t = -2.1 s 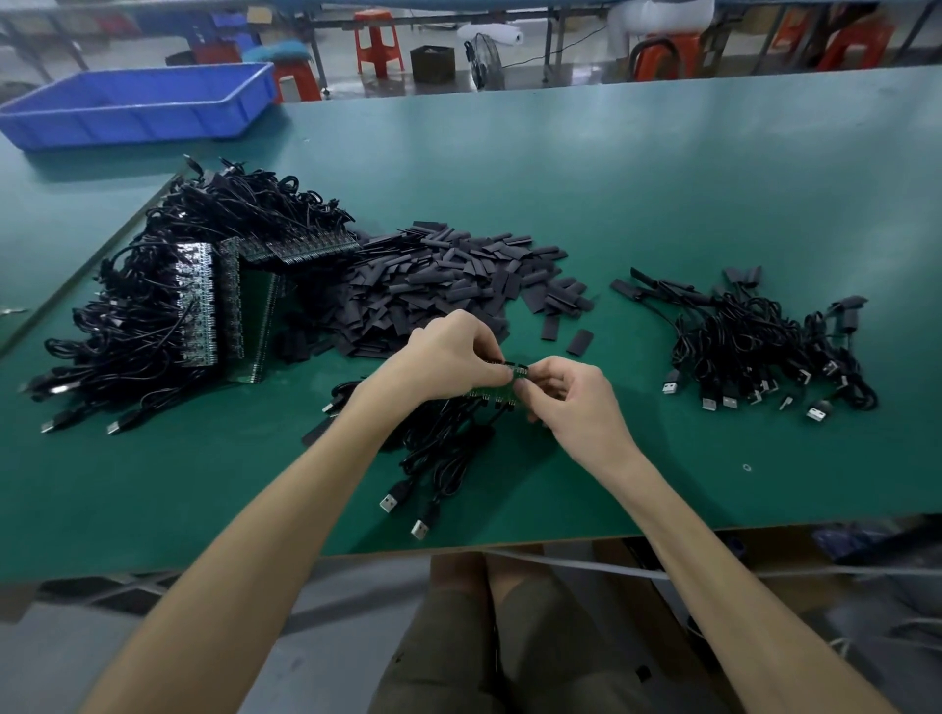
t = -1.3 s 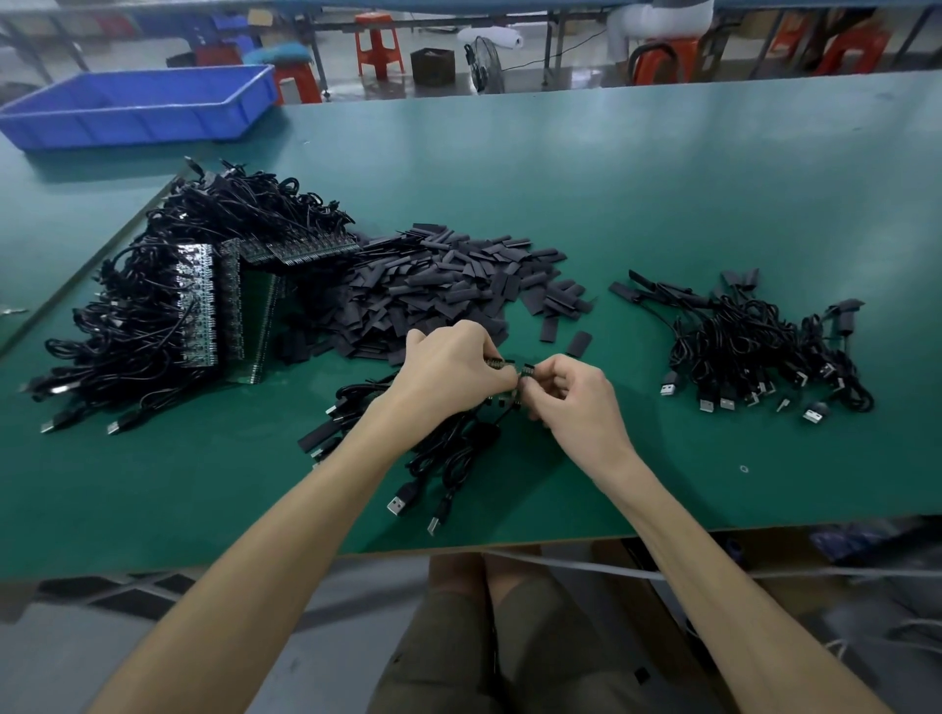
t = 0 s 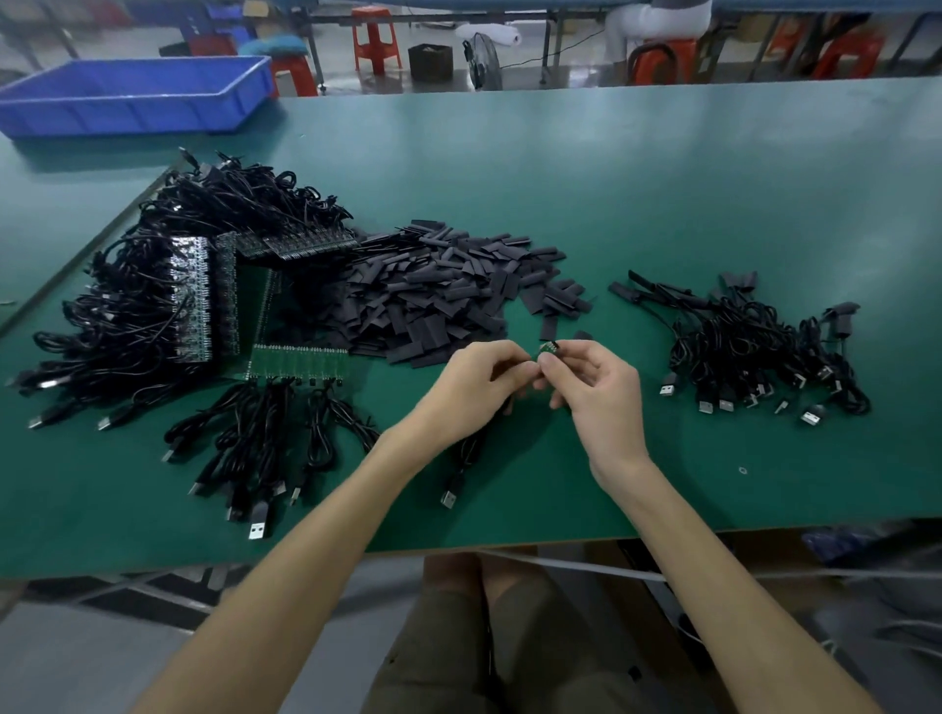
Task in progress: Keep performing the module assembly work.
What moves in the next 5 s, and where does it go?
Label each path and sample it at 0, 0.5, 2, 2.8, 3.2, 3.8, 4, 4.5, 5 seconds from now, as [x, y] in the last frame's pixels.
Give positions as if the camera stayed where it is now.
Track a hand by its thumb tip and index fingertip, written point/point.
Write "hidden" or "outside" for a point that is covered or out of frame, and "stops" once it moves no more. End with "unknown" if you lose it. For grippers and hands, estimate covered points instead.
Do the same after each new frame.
black USB cable with small circuit board: [469, 446] [443, 436] [471, 370] [476, 375] [474, 375] [512, 366] [501, 364] [494, 380] [493, 386]
flat black sleeve: [583, 336] hidden [550, 345] [581, 359] [580, 362] [562, 367] [554, 371] [539, 381] [535, 387]
left hand: [532, 366]/[531, 381] [488, 348]/[507, 365] [495, 362]/[505, 373] [504, 365]/[520, 377] [501, 367]/[512, 374] [485, 366]/[504, 361] [471, 365]/[494, 354] [464, 375]/[490, 373] [446, 377]/[490, 375]
right hand: [546, 357]/[549, 350] [540, 376]/[559, 337] [555, 352]/[547, 330] [552, 348]/[574, 348] [549, 355]/[553, 346] [545, 367]/[543, 356] [536, 372]/[533, 363] [525, 381]/[521, 373] [521, 390]/[515, 380]

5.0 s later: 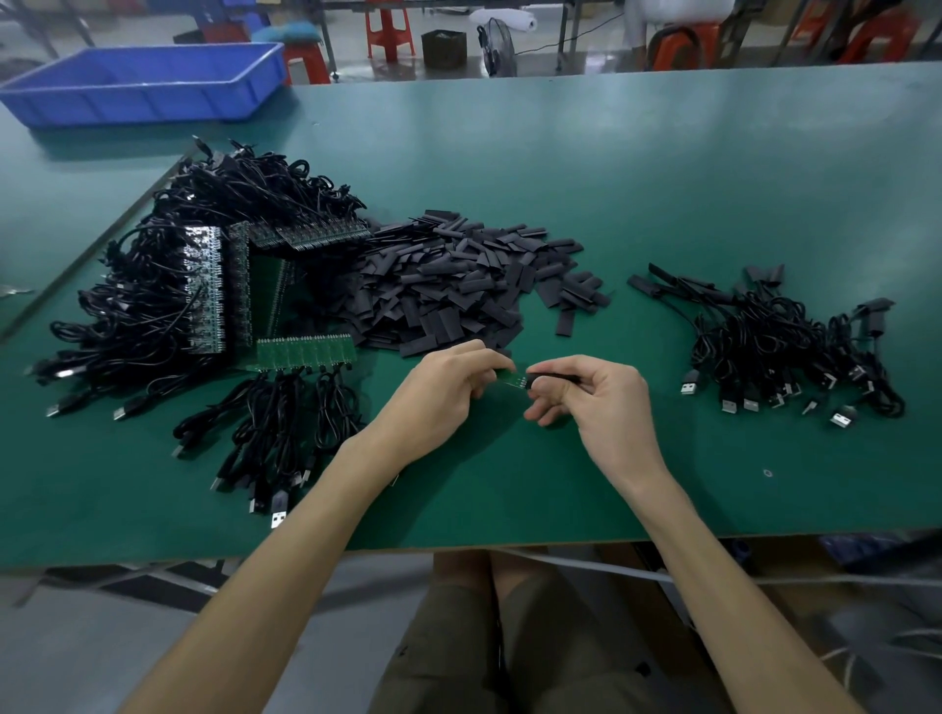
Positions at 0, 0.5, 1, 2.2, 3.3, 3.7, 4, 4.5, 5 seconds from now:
black USB cable with small circuit board: [509, 378] [506, 376] [508, 378] [463, 377] [459, 375] [460, 380] [460, 383] stops
flat black sleeve: [553, 380] [548, 380] [541, 382] [529, 380] [533, 377] [526, 385] stops
left hand: [461, 369]/[505, 367] [465, 367]/[495, 369] [488, 376]/[506, 378] [506, 379]/[507, 377] [495, 369]/[498, 389] [498, 375]/[499, 392] [497, 380]/[498, 394] stops
right hand: [538, 383]/[532, 372] [529, 386]/[526, 370] [520, 389]/[517, 371] [523, 384]/[522, 366] [525, 380]/[522, 361] [516, 387]/[515, 367] [513, 394]/[510, 372] [513, 397]/[510, 375] [505, 396]/[503, 382]

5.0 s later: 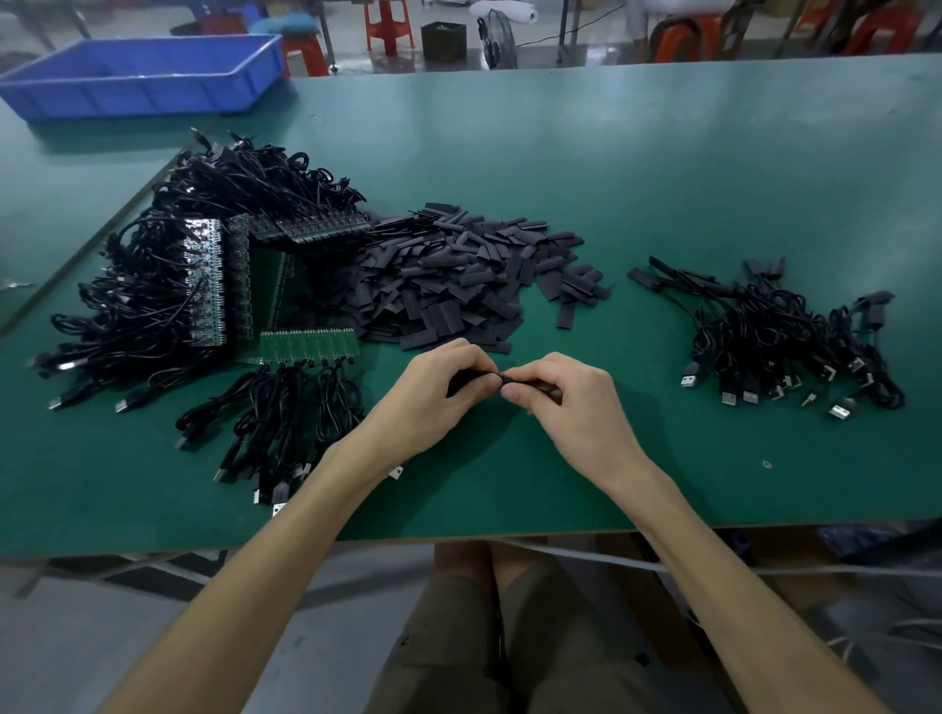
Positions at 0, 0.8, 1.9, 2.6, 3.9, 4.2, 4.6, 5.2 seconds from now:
black USB cable with small circuit board: [464, 381] [464, 381] [461, 372] [467, 380] [670, 336] [661, 332] [700, 334] [683, 329]
flat black sleeve: [523, 383] [528, 383] [521, 361] [524, 360] [647, 274] stops
left hand: [495, 379]/[495, 383] [501, 381]/[493, 388] [502, 368]/[496, 379] [503, 375]/[500, 389] [657, 305]/[636, 310] [628, 310]/[633, 313] [661, 327]/[674, 324] [499, 306]/[505, 299]
right hand: [506, 388]/[504, 375] [503, 386]/[502, 381] [530, 358]/[541, 344] [541, 356]/[534, 337] [536, 392]/[557, 401] [531, 391]/[558, 407] [532, 391]/[551, 410] [519, 378]/[504, 367]

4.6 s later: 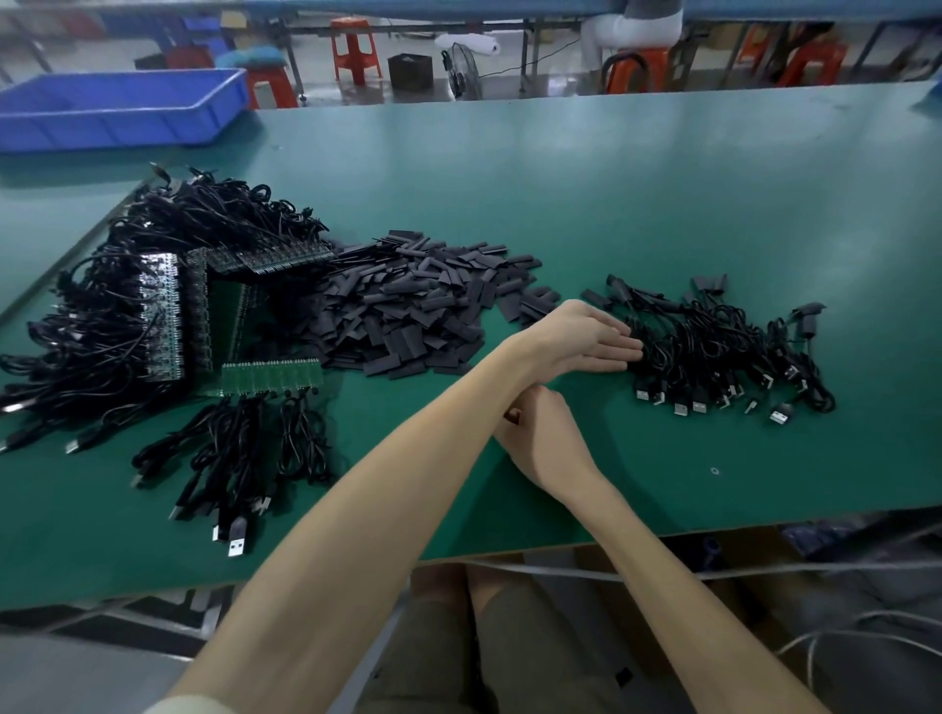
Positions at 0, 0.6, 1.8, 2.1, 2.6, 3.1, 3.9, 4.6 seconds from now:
green circuit board strip with black USB cables: [255, 421] [255, 421] [415, 427] [427, 429] [395, 418] [396, 414] [274, 425] [262, 407]
black USB cable with small circuit board: hidden hidden [448, 484] [454, 484] [472, 455] [487, 477] [473, 402] [434, 436]
left hand: [612, 346]/[625, 343] [458, 333]/[464, 326] [474, 389]/[470, 380] [472, 387]/[472, 383] [449, 371]/[423, 361] [440, 384]/[438, 369] [274, 363]/[277, 348] [480, 361]/[486, 376]
right hand: [493, 414]/[509, 432] [480, 402]/[465, 392] [476, 401]/[485, 405] [475, 400]/[490, 405] [484, 388]/[493, 395] [476, 385]/[479, 388] [545, 358]/[536, 357] [534, 365]/[531, 348]

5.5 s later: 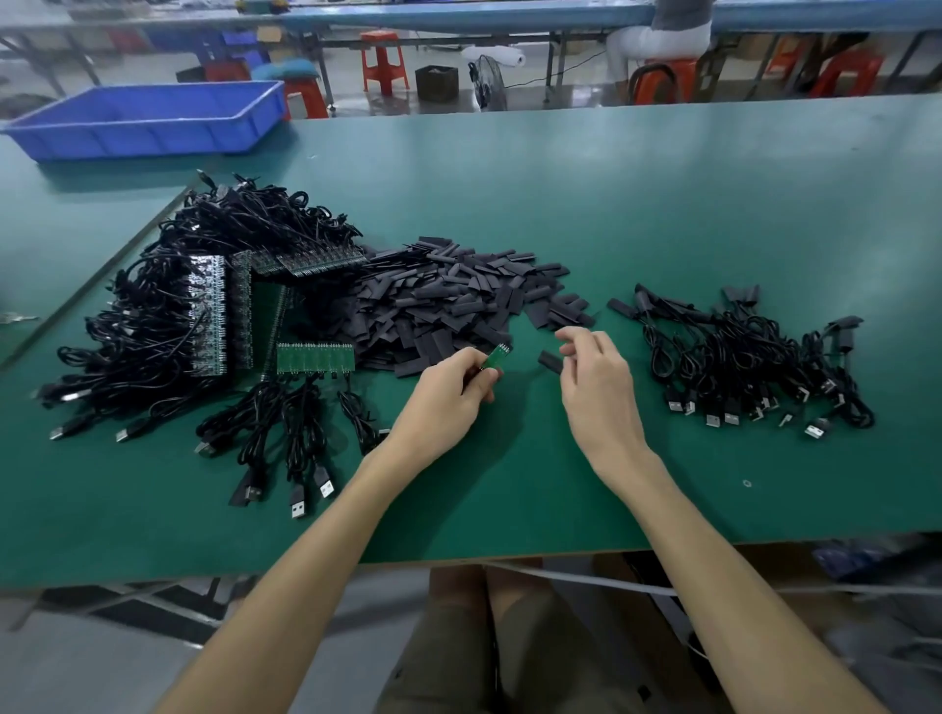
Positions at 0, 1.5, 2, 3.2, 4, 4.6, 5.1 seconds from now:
black USB cable with small circuit board: [478, 371] [514, 365] [517, 371] [515, 377] [483, 381] [516, 376] [481, 379]
flat black sleeve: [552, 362] [554, 366] [555, 370] [549, 374] [540, 377] [546, 377] [551, 369]
left hand: [490, 369]/[491, 382] [506, 366]/[510, 357] [508, 368]/[513, 375] [504, 367]/[496, 398] [506, 372]/[508, 390] [514, 374]/[515, 369] [508, 374]/[513, 379]
right hand: [577, 363]/[563, 331] [541, 373]/[539, 356] [541, 374]/[539, 365] [535, 382]/[535, 363] [530, 386]/[522, 373] [530, 375]/[513, 368] [535, 379]/[536, 364]

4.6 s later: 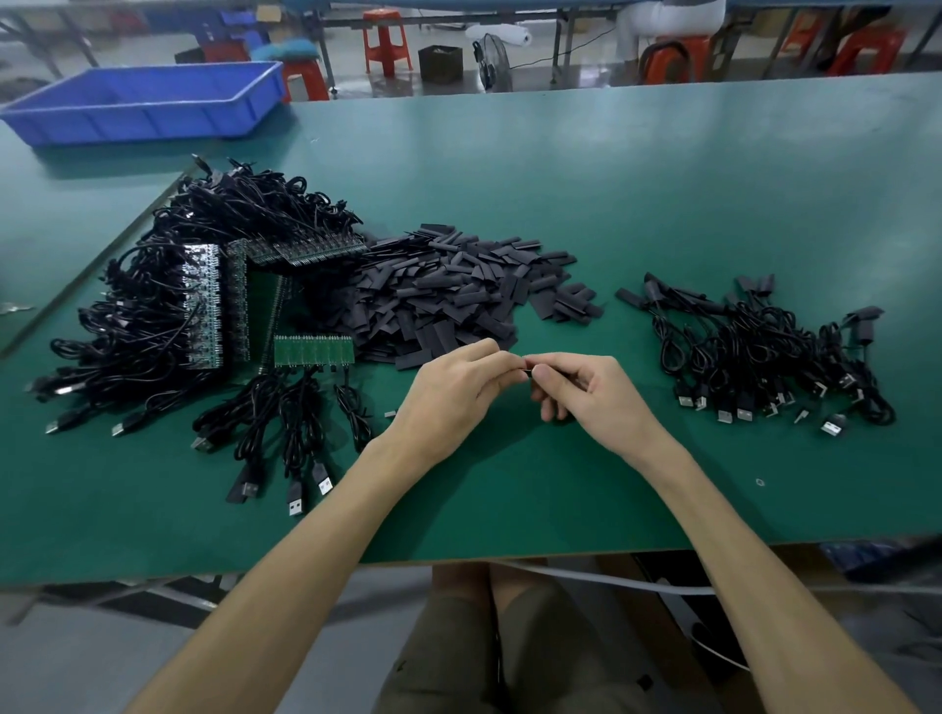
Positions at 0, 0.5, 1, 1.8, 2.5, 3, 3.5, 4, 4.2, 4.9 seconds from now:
black USB cable with small circuit board: [521, 371] [485, 374] [479, 380] [478, 382] [477, 386] [481, 382] [476, 380] [475, 383] [475, 384] [469, 373]
flat black sleeve: [552, 372] [557, 364] [539, 377] [531, 386] [540, 395] [556, 384] [528, 387] [527, 389] [528, 392] [530, 374]
left hand: [519, 369]/[519, 364] [513, 369]/[518, 374] [508, 374]/[514, 382] [514, 384]/[516, 389] [514, 387]/[503, 386] [511, 384]/[510, 380] [506, 383]/[504, 386] [507, 388]/[505, 392] [506, 389]/[504, 393] [500, 373]/[500, 382]
right hand: [535, 370]/[518, 363] [541, 374]/[542, 359] [534, 380]/[533, 367] [523, 395]/[523, 370] [517, 400]/[513, 386] [527, 374]/[527, 379] [517, 391]/[519, 377] [521, 393]/[522, 381] [519, 396]/[522, 382] [522, 383]/[538, 363]

